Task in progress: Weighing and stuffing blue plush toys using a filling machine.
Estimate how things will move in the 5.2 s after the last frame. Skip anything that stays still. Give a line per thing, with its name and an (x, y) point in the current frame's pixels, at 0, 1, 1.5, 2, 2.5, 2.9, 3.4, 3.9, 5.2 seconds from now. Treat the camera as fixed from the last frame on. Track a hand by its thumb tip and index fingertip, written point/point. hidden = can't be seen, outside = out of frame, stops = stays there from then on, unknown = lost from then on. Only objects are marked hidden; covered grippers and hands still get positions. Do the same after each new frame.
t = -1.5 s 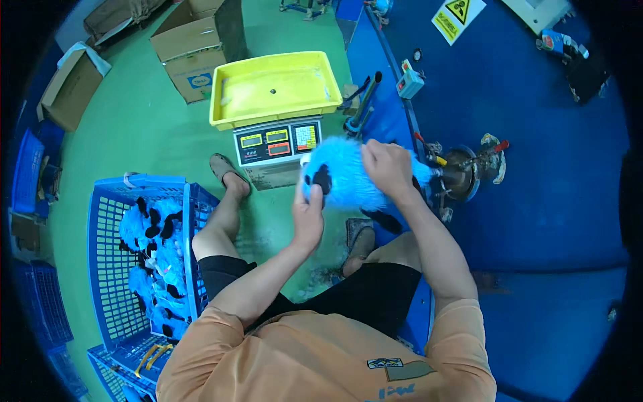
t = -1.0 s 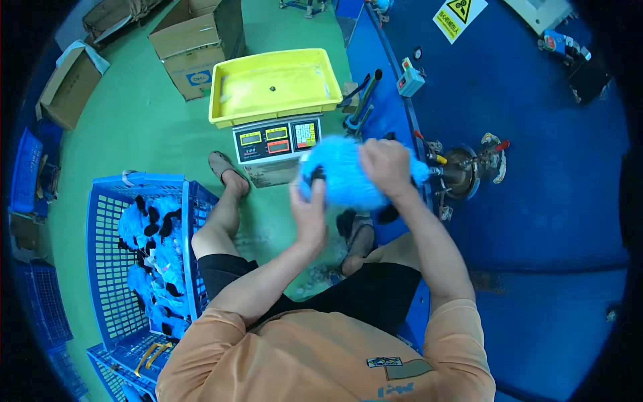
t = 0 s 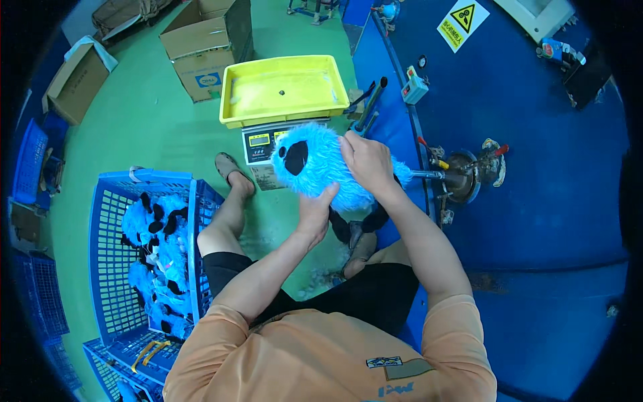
blue furry plush toy with black limbs: (334, 167) (333, 174) (328, 164) (317, 161) (285, 140) (250, 56) (277, 95) (277, 95) outside
left hand: (334, 186)/(327, 173) (339, 191)/(336, 187) (334, 179)/(329, 177) (323, 177)/(320, 178) (274, 148)/(275, 149) (234, 62)/(248, 73) (262, 166)/(268, 173) (234, 125)/(236, 130) (99, 360)/(99, 358)
right hand: (343, 144)/(354, 151) (367, 149)/(377, 157) (363, 145)/(370, 153) (354, 141)/(360, 150) (363, 140)/(366, 144) (376, 143)/(384, 152) (372, 142)/(381, 151) (377, 143)/(385, 152) (401, 135)/(403, 129)

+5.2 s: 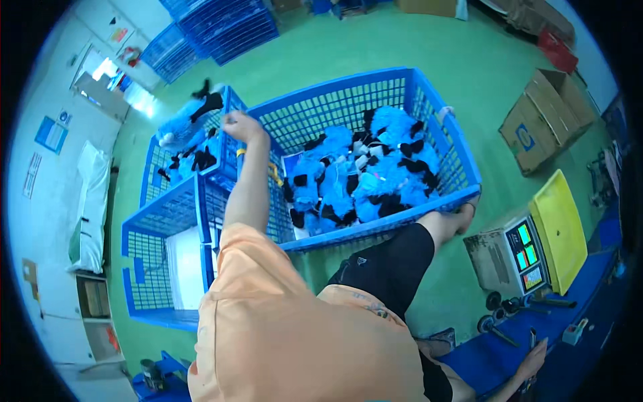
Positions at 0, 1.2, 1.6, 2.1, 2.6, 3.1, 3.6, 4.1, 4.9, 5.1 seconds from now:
blue furry plush toy with black limbs: hidden (429, 135) (510, 210) (514, 319) (526, 321) (528, 338) (526, 341) (526, 358) (519, 358) (521, 355)
left hand: (240, 112)/(241, 112) (397, 125)/(402, 119) (501, 228)/(516, 225) (507, 300)/(510, 299) (518, 308)/(524, 295) (504, 317)/(508, 316) (516, 305)/(522, 306) (515, 307)/(519, 307) (511, 319)/(514, 315) (518, 310)/(520, 306)
right hand: (542, 344)/(545, 342) (539, 327)/(534, 328) (510, 277)/(510, 264) (521, 368)/(523, 362) (527, 324)/(537, 325) (540, 339)/(537, 347) (527, 324)/(530, 325) (520, 341)/(529, 338) stops

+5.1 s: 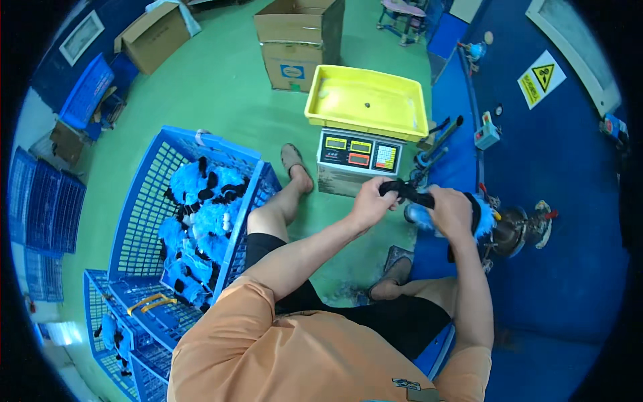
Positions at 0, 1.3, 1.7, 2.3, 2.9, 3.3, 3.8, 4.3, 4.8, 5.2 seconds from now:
blue furry plush toy with black limbs: (452, 214) (478, 221) (470, 220) (450, 211) (430, 208) (442, 212) (466, 220) (469, 220) (460, 217) (444, 211)
left hand: (398, 195)/(398, 191) (422, 200)/(425, 194) (405, 196)/(407, 190) (362, 199)/(364, 197) (368, 189)/(394, 202) (404, 211)/(410, 199) (416, 219)/(420, 213) (422, 196)/(416, 193) (394, 196)/(395, 195) (360, 194)/(363, 191)
right hand: (432, 208)/(435, 196) (459, 218)/(463, 208) (445, 214)/(449, 205) (419, 204)/(424, 196) (421, 228)/(418, 215) (445, 208)/(444, 199) (444, 204)/(451, 204) (436, 213)/(452, 208) (424, 210)/(438, 201) (405, 203)/(420, 195)

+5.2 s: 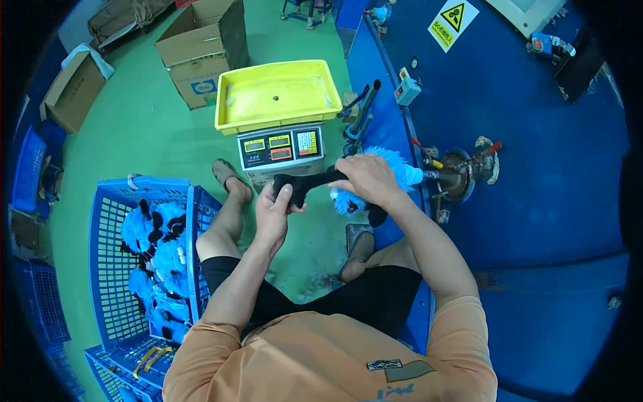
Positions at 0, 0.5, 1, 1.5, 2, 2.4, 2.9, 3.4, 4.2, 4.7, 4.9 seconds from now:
blue furry plush toy with black limbs: (378, 178) (365, 179) (372, 175) (374, 170) (374, 170) (366, 169) (380, 173) (373, 171) (376, 174) (366, 171) (353, 171)
left hand: (287, 189)/(290, 184) (337, 177)/(331, 157) (339, 162)/(334, 154) (333, 156)/(331, 153) (335, 148)/(332, 148) (322, 150)/(329, 149) (351, 170)/(338, 151) (344, 172)/(337, 155) (345, 182)/(337, 158) (338, 183)/(326, 158) (320, 180)/(309, 159)
right hand: (335, 182)/(348, 170) (374, 142)/(384, 151) (364, 173)/(372, 154) (369, 171)/(375, 166) (365, 171)/(372, 167) (361, 171)/(368, 167) (379, 156)/(391, 155) (382, 147)/(390, 156) (386, 147)/(393, 155) (383, 145)/(389, 154) (364, 145)/(372, 153)

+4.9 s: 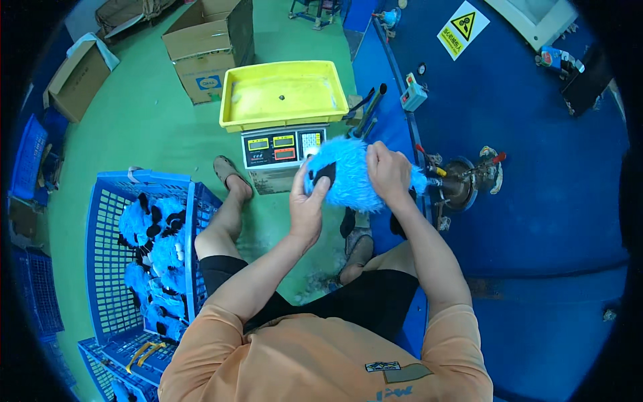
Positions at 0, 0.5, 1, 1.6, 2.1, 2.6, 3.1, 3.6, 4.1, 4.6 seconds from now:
blue furry plush toy with black limbs: (358, 175) (382, 179) (373, 175) (358, 175) (339, 176) (339, 176) (342, 173) (333, 167) (329, 164) (321, 163)
left hand: (324, 182)/(314, 161) (346, 191)/(340, 178) (338, 186)/(331, 170) (320, 192)/(314, 180) (334, 198)/(325, 179) (343, 192)/(338, 187) (345, 193)/(346, 193) (335, 185)/(334, 184) (333, 184)/(329, 183) (325, 179)/(321, 181)
right hand: (370, 149)/(377, 157) (397, 152)/(404, 161) (390, 151)/(397, 160) (369, 152)/(378, 158) (344, 147)/(355, 154) (355, 152)/(363, 156) (372, 153)/(383, 161) (369, 149)/(376, 158) (367, 148)/(372, 155) (361, 144)/(363, 150)

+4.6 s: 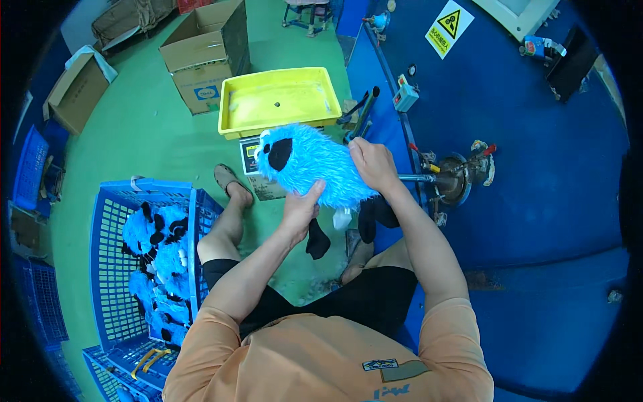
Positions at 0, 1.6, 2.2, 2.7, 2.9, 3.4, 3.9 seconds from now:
blue furry plush toy with black limbs: (316, 166) (267, 105) (265, 103) (97, 224) (86, 378) hidden hidden
blue furry plush toy with black limbs: hidden (169, 264) (169, 264) (169, 264) (169, 264) (170, 260) (142, 236)
left hand: (320, 181)/(316, 183) (237, 172)/(244, 179) (258, 97)/(266, 108) (86, 257)/(91, 248) (82, 361)/(80, 353) (192, 266)/(177, 256) (140, 243)/(138, 241)
right hand: (353, 146)/(356, 151) (367, 152)/(374, 158) (370, 150)/(375, 155) (377, 148)/(383, 156) (368, 145)/(374, 156) (386, 149)/(389, 164) (369, 155)/(374, 164)

